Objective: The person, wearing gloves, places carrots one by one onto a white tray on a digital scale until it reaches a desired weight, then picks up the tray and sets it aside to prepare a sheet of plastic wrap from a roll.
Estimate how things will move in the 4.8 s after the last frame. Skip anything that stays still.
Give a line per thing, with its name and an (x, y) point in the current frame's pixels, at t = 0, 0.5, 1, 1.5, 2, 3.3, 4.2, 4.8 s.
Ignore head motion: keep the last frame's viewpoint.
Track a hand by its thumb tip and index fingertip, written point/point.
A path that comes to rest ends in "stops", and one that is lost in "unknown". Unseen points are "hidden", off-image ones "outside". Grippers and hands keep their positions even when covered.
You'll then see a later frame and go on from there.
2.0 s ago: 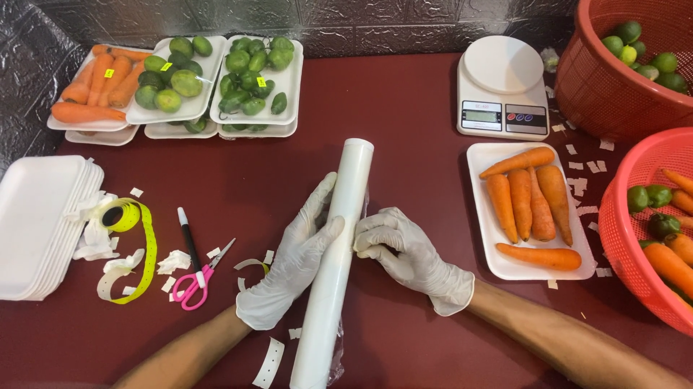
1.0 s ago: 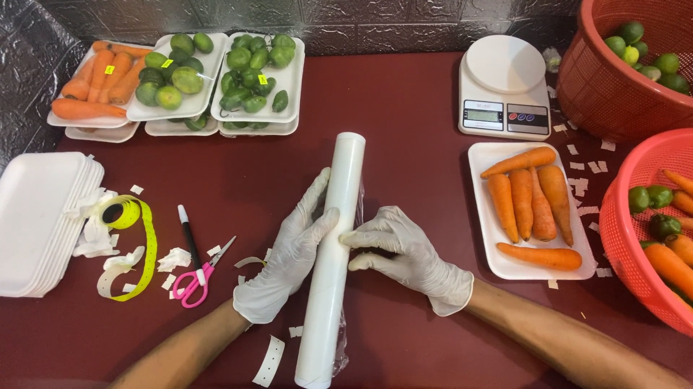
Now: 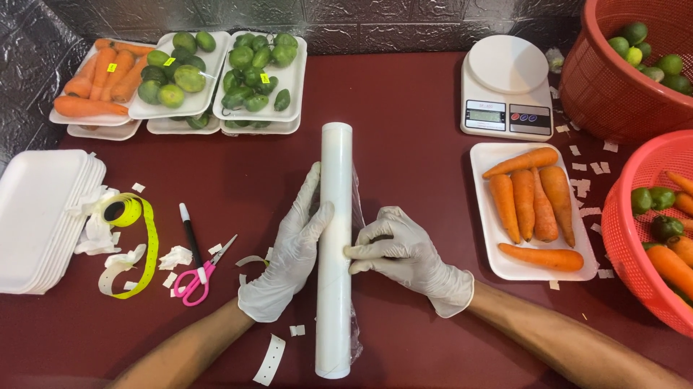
roll of plastic wrap: (335, 249) (330, 242) (337, 236) (334, 242) (338, 242) (332, 229) stops
left hand: (329, 205)/(314, 166) (320, 198)/(303, 160) (324, 197)/(298, 158) (321, 194)/(306, 160) (322, 195)/(305, 162) (325, 187)/(315, 151) (327, 190)/(322, 155) (327, 190)/(323, 155)
right hand: (349, 266)/(348, 253) (354, 265)/(350, 259) (350, 277)/(346, 246) (354, 256)/(350, 251) (356, 251)/(350, 251) (351, 281)/(361, 260) (353, 267)/(362, 261) (354, 267)/(366, 262)

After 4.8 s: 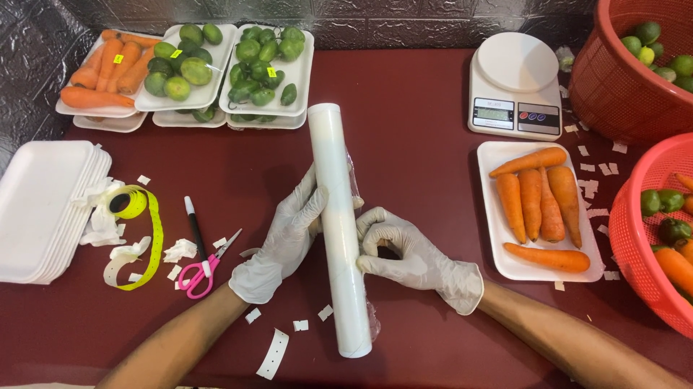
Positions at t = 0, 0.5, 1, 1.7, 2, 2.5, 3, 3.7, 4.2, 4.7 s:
roll of plastic wrap: (339, 229) (333, 223) (333, 223) (320, 205) (320, 202) (313, 197) (319, 200) (320, 200) (321, 201) (326, 205)
left hand: (333, 185)/(329, 149) (317, 178)/(311, 147) (320, 178)/(310, 149) (292, 171)/(281, 138) (291, 172)/(279, 136) (286, 173)/(267, 133) (291, 171)/(276, 134) (292, 170)/(277, 133) (293, 170)/(281, 131) (300, 172)/(288, 134)
right hand: (358, 262)/(370, 257) (356, 256)/(357, 247) (356, 257)/(358, 254) (360, 254)/(360, 251) (362, 248)/(361, 237) (360, 246)/(364, 243) (369, 239)/(365, 228) (372, 238)/(361, 246) (365, 235)/(355, 217) (366, 234)/(359, 224)

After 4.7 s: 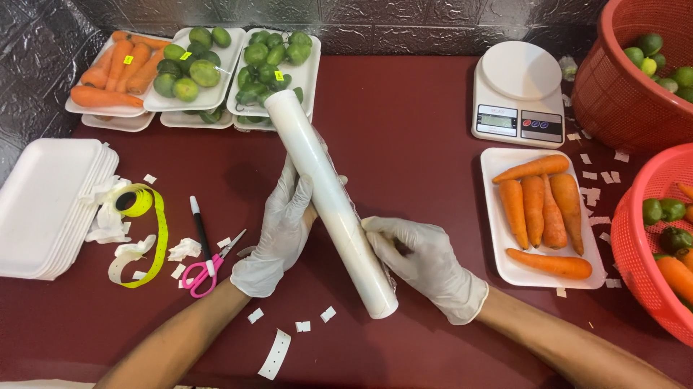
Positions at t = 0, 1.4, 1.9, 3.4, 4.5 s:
roll of plastic wrap: (331, 205) (294, 185) (296, 191) (326, 253) (334, 253)
left hand: (307, 172)/(295, 135) (264, 150)/(260, 122) (267, 151)/(268, 127) (347, 219)/(374, 191) (349, 224)/(366, 200)
right hand: (370, 235)/(364, 225) (363, 242)/(357, 230) (355, 264)/(351, 233) (414, 195)/(408, 204) (374, 240)/(361, 226)

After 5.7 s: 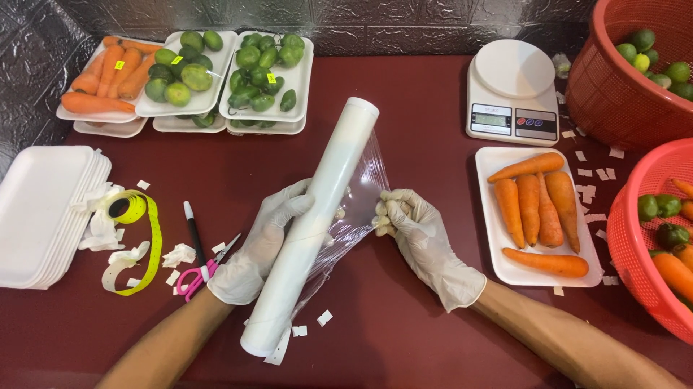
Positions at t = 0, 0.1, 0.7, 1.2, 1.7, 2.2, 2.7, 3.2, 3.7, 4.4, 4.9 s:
roll of plastic wrap: (312, 225) (312, 226) (327, 226) (307, 207) (309, 203) (304, 196) (279, 188) (283, 188) (316, 221) (332, 236) (339, 246)
left hand: (321, 197)/(335, 184) (322, 196)/(335, 183) (333, 205)/(341, 182) (307, 176)/(319, 156) (299, 177)/(308, 155) (292, 176)/(294, 151) (264, 157)/(281, 141) (263, 158)/(284, 138) (306, 192)/(339, 174) (326, 206)/(356, 184) (336, 214)/(367, 192)
right hand: (388, 202)/(384, 199) (387, 202)/(383, 199) (352, 249)/(338, 237) (358, 241)/(352, 229) (355, 242)/(333, 231) (342, 262)/(342, 260) (352, 245)/(351, 242) (353, 246)/(337, 231) (392, 205)/(352, 196) (414, 181)/(384, 188) (420, 181)/(404, 184)

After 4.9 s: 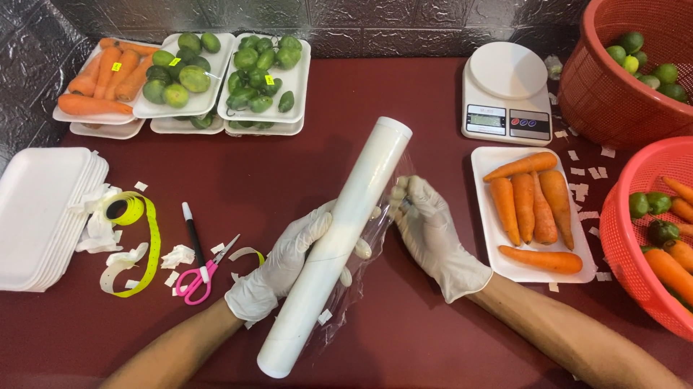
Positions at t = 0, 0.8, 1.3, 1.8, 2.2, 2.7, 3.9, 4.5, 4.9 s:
roll of plastic wrap: (335, 245) (326, 234) (304, 213) (314, 223) (288, 200) (297, 211) (322, 242) (334, 237) (357, 253)
left hand: (331, 213)/(361, 192) (319, 201)/(344, 182) (298, 186)/(321, 170) (305, 189)/(329, 177) (278, 163)/(303, 157) (284, 170)/(313, 185) (319, 206)/(354, 194) (351, 237)/(351, 182) (376, 258)/(374, 191)
right hand: (413, 181)/(398, 184) (375, 219)/(368, 220) (381, 209)/(373, 196) (350, 259)/(345, 245) (354, 240)/(335, 227) (339, 301)/(324, 258) (401, 200)/(364, 202) (416, 177)/(403, 184) (423, 179)/(413, 189)

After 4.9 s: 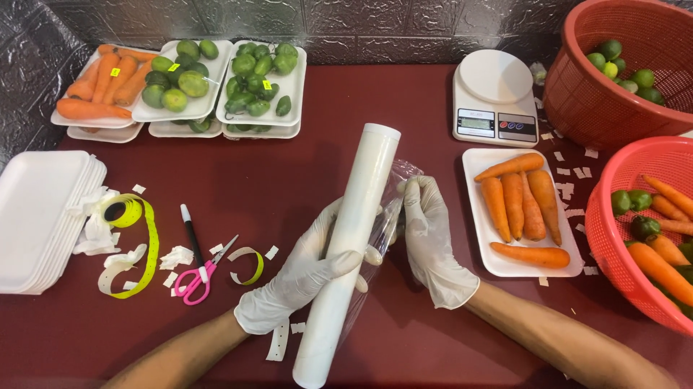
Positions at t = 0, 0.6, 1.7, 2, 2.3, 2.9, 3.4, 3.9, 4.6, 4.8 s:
roll of plastic wrap: (348, 253) (353, 254) (325, 215) (322, 211) (309, 206) (270, 183) (259, 172) (258, 186) (273, 187) (274, 187)
left hand: (365, 256)/(363, 192) (365, 262)/(364, 202) (329, 210)/(341, 194) (341, 216)/(341, 196) (315, 191)/(323, 183) (276, 165)/(280, 159) (278, 159)/(272, 146) (273, 146)/(283, 153) (289, 175)/(306, 162) (286, 182)/(306, 162)
right hand: (411, 180)/(401, 191) (411, 177)/(400, 188) (453, 137)/(440, 144) (442, 139)/(432, 148) (405, 142)/(382, 157) (342, 268)/(335, 257) (363, 263)/(360, 258) (367, 254)/(349, 256) (358, 179)/(344, 185) (383, 157)/(375, 164)

